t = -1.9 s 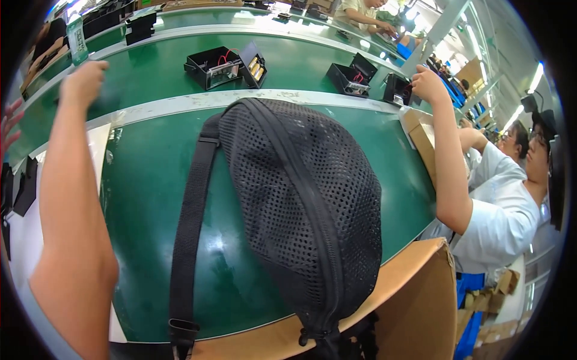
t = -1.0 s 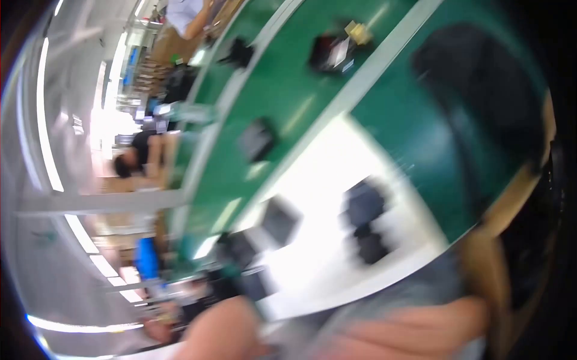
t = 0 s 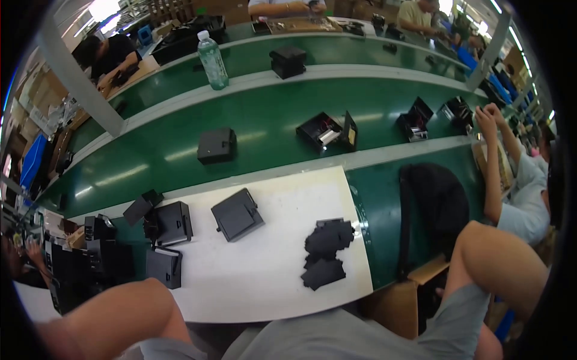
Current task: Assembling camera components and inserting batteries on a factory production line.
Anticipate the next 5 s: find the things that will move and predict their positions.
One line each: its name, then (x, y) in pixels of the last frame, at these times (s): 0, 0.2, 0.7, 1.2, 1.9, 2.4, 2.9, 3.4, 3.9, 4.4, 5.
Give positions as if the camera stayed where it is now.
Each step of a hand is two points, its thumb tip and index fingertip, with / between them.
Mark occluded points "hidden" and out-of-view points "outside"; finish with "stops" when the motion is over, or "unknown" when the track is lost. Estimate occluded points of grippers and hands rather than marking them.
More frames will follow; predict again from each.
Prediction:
black box-shaped device with clear window: (320, 131) (320, 131) (320, 131) (260, 138) (221, 200) (216, 203) (230, 203) (228, 198) (228, 196) (229, 201) (225, 200)
flat black battery cover: hidden hidden hidden hidden hidden hidden hidden hidden (254, 208) (247, 223) (249, 222)
left hand: (211, 219)/(205, 191) (206, 186)/(211, 159) (224, 122)/(238, 111) (227, 200)/(227, 180) (237, 233)/(210, 193) (240, 232)/(223, 205) (231, 230)/(224, 204) (217, 210)/(213, 192) (237, 217)/(220, 185) (223, 228)/(213, 228) (237, 230)/(213, 224)
right hand: (383, 282)/(395, 240) (391, 214)/(398, 164) (309, 156)/(323, 106) (248, 150)/(252, 117) (231, 241)/(225, 158) (230, 234)/(218, 169) (235, 221)/(239, 186) (309, 293)/(289, 283) (261, 201)/(263, 190) (258, 220)/(263, 212) (253, 209)/(249, 169)

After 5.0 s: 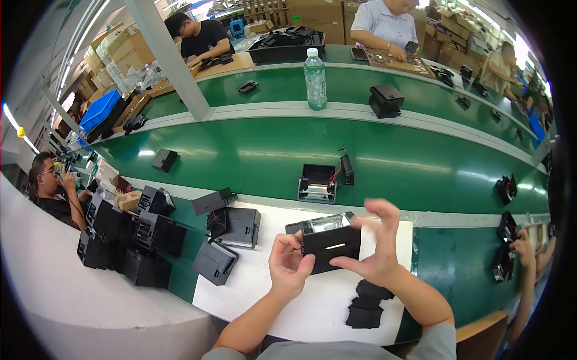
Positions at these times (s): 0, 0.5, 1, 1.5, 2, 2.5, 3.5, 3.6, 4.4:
black box-shaped device with clear window: (330, 241) (300, 267) (392, 182) (369, 176) stops
black box-shaped device with clear window: (318, 183) (318, 183) (318, 183) (272, 170) (298, 182) (321, 198) (328, 219) (333, 221) (321, 229)
left hand: (314, 258)/(295, 246) (348, 253)/(331, 242) (281, 183)/(269, 170) (277, 186)/(254, 160) (288, 204)/(287, 156) (316, 228)/(292, 189) (324, 248)/(316, 215) (324, 249)/(318, 216) (309, 246)/(302, 218)
right hand: (338, 247)/(352, 214) (363, 237)/(371, 204) (395, 167)/(403, 159) (293, 180)/(289, 137) (318, 200)/(305, 151) (335, 249)/(361, 183) (330, 254)/(343, 192) (333, 256)/(342, 194) (344, 261)/(357, 234)

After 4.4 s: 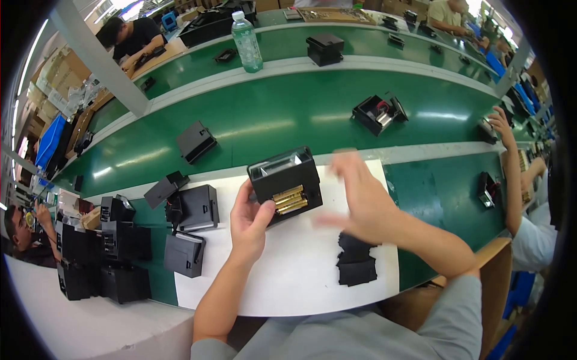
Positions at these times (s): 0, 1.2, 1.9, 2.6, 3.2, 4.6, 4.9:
black box-shaped device with clear window: (285, 184) (276, 174) (295, 176) (249, 122) stops
black box-shaped device with clear window: (378, 113) (378, 113) (378, 113) (272, 119) (274, 167) (287, 191) (293, 177)
left hand: (276, 206)/(262, 178) (276, 210)/(257, 199) (283, 209)/(270, 193) (268, 148)/(246, 117) (297, 208)/(246, 148) (285, 225)/(276, 195) (273, 212)/(259, 176)
right hand: (319, 213)/(325, 180) (304, 203)/(297, 191) (301, 205)/(304, 151) (307, 132)/(298, 94) (307, 173)/(299, 134) (293, 200)/(285, 171) (296, 175)/(297, 144)

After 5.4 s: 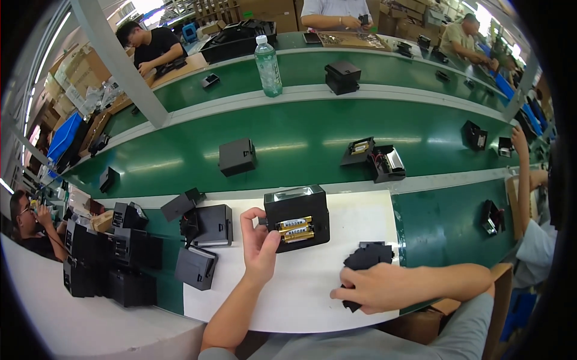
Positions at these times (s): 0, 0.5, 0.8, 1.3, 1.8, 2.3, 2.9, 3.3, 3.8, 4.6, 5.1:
black box-shaped device with clear window: (297, 217) (290, 216) (293, 217) (293, 217) (294, 222) (129, 161) stops
black box-shaped device with clear window: (382, 162) (382, 162) (382, 162) (382, 162) (382, 162) (382, 162) (252, 181) (230, 177) (260, 207) (292, 224) (293, 209)
closed black plastic box: hidden hidden hidden hidden hidden (285, 227) (283, 245) stops
flat black battery cover: (352, 301) (304, 239) (324, 218) (308, 229) (312, 234) hidden hidden hidden hidden hidden hidden
left hand: (275, 233)/(268, 212) (262, 232)/(258, 229) (270, 228)/(261, 221) (285, 233)/(274, 223) (299, 244)/(283, 226) (304, 241)/(301, 228) (259, 218)/(262, 214) (257, 216)/(230, 191) (289, 245)/(272, 206) (288, 248)/(277, 217) (276, 227)/(266, 204)
right hand: (363, 304)/(352, 294) (315, 244)/(315, 232) (327, 232)/(325, 217) (316, 244)/(307, 239) (316, 242)/(317, 185) (343, 129)/(345, 108) (271, 195)/(251, 167) (257, 157)/(256, 132) (287, 242)/(300, 163) (294, 235)/(292, 183) (362, 298)/(353, 282)

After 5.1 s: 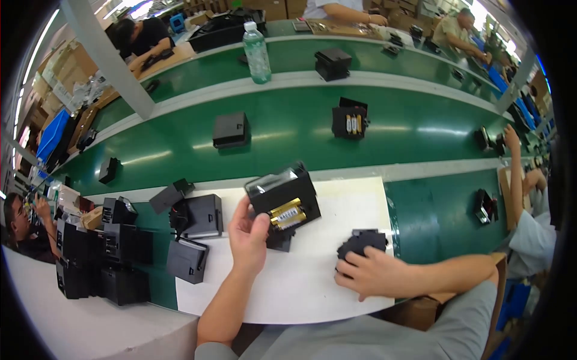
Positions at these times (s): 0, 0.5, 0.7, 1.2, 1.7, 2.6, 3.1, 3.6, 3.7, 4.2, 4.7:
black box-shaped device with clear window: (283, 198) (287, 205) (283, 203) (281, 202) (326, 129) (244, 127) stops
black box-shaped device with clear window: (349, 120) (349, 120) (349, 120) (349, 120) (349, 120) (237, 124) (250, 196) (264, 214) (274, 215) (277, 201) (278, 207)
closed black plastic box: (280, 239) (280, 239) (279, 238) (277, 235) (273, 232) (259, 237) stops
flat black battery cover: hidden (346, 269) (309, 228) (296, 216) hidden hidden hidden hidden hidden hidden hidden
left hand: (266, 217)/(255, 193) (261, 223)/(252, 220) (258, 222)/(248, 221) (275, 220)/(261, 211) (290, 220)/(284, 212) (266, 209)/(248, 186) (266, 229)/(244, 187) (277, 235)/(265, 205) (279, 237)/(272, 207) (261, 215)/(253, 190) (247, 216)/(245, 210)
right hand: (356, 287)/(347, 271) (351, 268)/(339, 263) (325, 229)/(323, 215) (313, 221)/(297, 207) (340, 134)/(349, 109) (246, 136)/(239, 107) (290, 241)/(286, 160) (282, 239)/(285, 184) (285, 216)/(287, 177) (344, 284)/(330, 268) (319, 228)/(316, 216)

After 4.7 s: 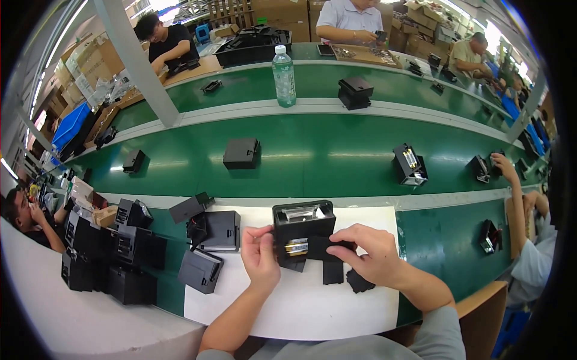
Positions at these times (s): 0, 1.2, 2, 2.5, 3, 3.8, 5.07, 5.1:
black box-shaped device with clear window: (304, 230) (291, 164) (239, 167) stops
black box-shaped device with clear window: (409, 165) (361, 165) (319, 224) (317, 228) (320, 225) (308, 224) (315, 221) (315, 222)
flat black battery cover: (333, 271) (333, 271) (333, 271) (333, 271) (333, 271) (337, 272) (312, 237) (310, 238)
left hand: (267, 235)/(266, 229) (282, 158)/(274, 162) (321, 257)/(295, 212) (325, 272)/(301, 225) (311, 255)/(298, 217) (281, 234)/(273, 225) (297, 237)/(281, 228) (297, 234)/(282, 225)
right hand: (335, 252)/(335, 241) (365, 186)/(351, 143) (321, 262)/(331, 186) (306, 253)/(322, 184) (316, 244)/(320, 198) (355, 268)/(351, 259) (325, 235)/(331, 190) (321, 240)/(328, 190)

